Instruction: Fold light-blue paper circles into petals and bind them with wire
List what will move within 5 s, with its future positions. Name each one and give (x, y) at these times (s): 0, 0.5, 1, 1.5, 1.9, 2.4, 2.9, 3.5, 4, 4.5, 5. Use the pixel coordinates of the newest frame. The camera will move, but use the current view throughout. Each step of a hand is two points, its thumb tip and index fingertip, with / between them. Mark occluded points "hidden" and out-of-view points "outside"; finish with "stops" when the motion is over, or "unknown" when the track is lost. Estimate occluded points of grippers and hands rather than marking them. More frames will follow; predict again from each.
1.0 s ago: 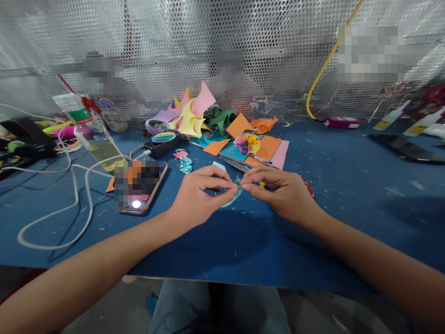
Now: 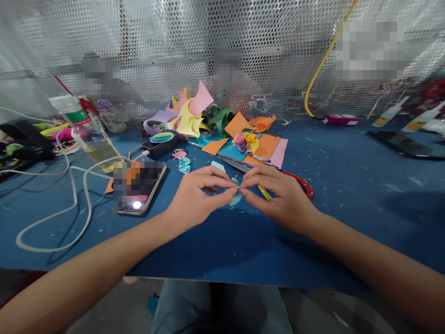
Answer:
light-blue paper piece: (236, 195) (237, 199) (237, 200) (236, 192) (238, 195) (236, 195) (239, 196) (238, 207) (232, 224) stops
left hand: (236, 191)/(238, 190) (238, 192)/(239, 191) (237, 194)/(241, 193) (237, 190)/(237, 190) (239, 200)/(233, 199) (237, 201)/(228, 198) (237, 187)/(227, 182) (234, 200)/(233, 196) (225, 218)/(231, 219) (229, 218)/(232, 220) (225, 220)/(230, 223)
right hand: (242, 190)/(241, 194) (243, 192)/(242, 194) (242, 193)/(241, 194) (242, 190)/(243, 193) (240, 197)/(241, 198) (240, 196)/(239, 198) (244, 188)/(246, 193) (241, 192)/(237, 188) (239, 214)/(235, 217) (239, 216)/(236, 219) (241, 218)/(238, 222)

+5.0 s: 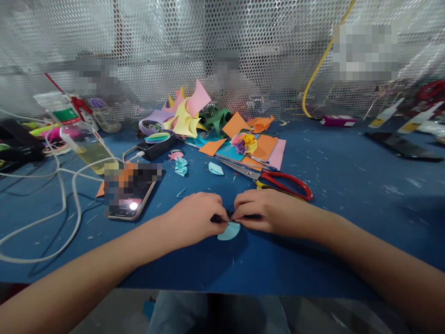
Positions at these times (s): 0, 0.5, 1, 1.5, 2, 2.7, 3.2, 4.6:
light-blue paper piece: (229, 231) (230, 230) (231, 230) (228, 228) (234, 208) stops
left hand: (223, 225)/(228, 229) (223, 224)/(225, 226) (231, 230)/(225, 231) (234, 217)/(229, 222) (231, 201)/(232, 206) (237, 197)/(238, 198) (240, 198)/(239, 199) (234, 200)/(229, 201)
right hand: (240, 223)/(237, 227) (243, 221)/(246, 225) (243, 224)/(239, 227) (237, 215)/(238, 217) (236, 200)/(237, 201) (238, 199)/(240, 204) stops

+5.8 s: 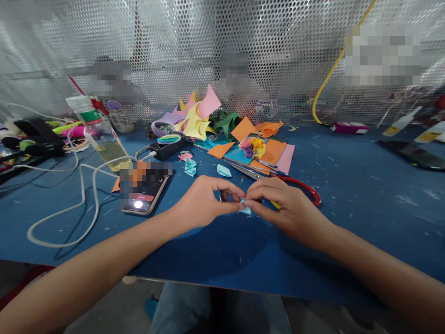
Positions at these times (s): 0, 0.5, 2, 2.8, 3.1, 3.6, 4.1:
light-blue paper piece: (245, 207) (242, 202) (245, 198) (242, 195) (246, 187) (248, 189) (243, 197)
left hand: (243, 204)/(244, 200) (245, 207)/(241, 208) (241, 195)/(245, 197) (243, 202)/(240, 202) (244, 194)/(245, 190) (243, 194)/(249, 194) (245, 205)/(239, 203)
right hand: (247, 202)/(248, 208) (246, 202)/(246, 207) (248, 196)/(250, 202) (246, 202)/(247, 205) (248, 193)/(248, 194) (252, 193)/(250, 195) (250, 202)/(243, 207)

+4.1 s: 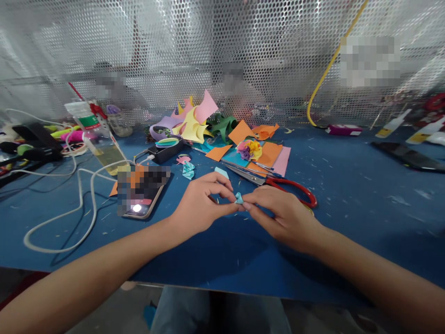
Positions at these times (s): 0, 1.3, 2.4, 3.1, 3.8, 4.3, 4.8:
light-blue paper piece: (239, 199) (241, 209) (232, 231) (232, 232) (232, 230) (232, 230) (234, 220)
left hand: (242, 207)/(236, 206) (242, 203)/(239, 201) (230, 222)/(232, 224) (228, 223)/(232, 226) (229, 223)/(226, 227) (229, 220)/(230, 224) (234, 212)/(233, 215)
right hand: (247, 205)/(240, 209) (242, 201)/(239, 203) (238, 221)/(235, 227) (240, 222)/(236, 228) (243, 224)/(243, 232) (241, 221)/(239, 224) (242, 208)/(241, 213)

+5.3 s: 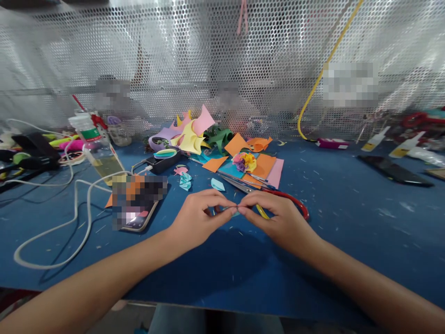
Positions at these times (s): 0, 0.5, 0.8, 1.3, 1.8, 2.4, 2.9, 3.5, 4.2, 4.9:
light-blue paper piece: (237, 209) (238, 209) (238, 209) (239, 208) (238, 222) (239, 220) (239, 217) (241, 218) (241, 217) (239, 215)

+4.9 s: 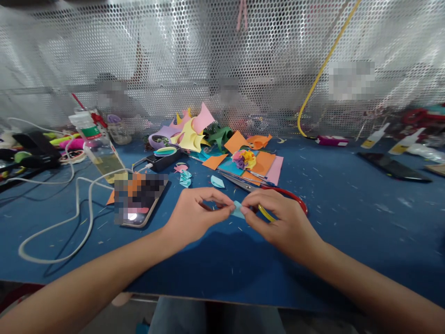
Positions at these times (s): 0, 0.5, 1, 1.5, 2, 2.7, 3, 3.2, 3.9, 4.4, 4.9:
left hand: (233, 207)/(233, 205) (233, 211)/(236, 202) (235, 210)/(237, 204) (235, 206)/(237, 201) (238, 211)/(236, 209) (233, 207)/(235, 203) (233, 208)/(236, 200) (234, 207)/(235, 202) (235, 213)/(233, 212) stops

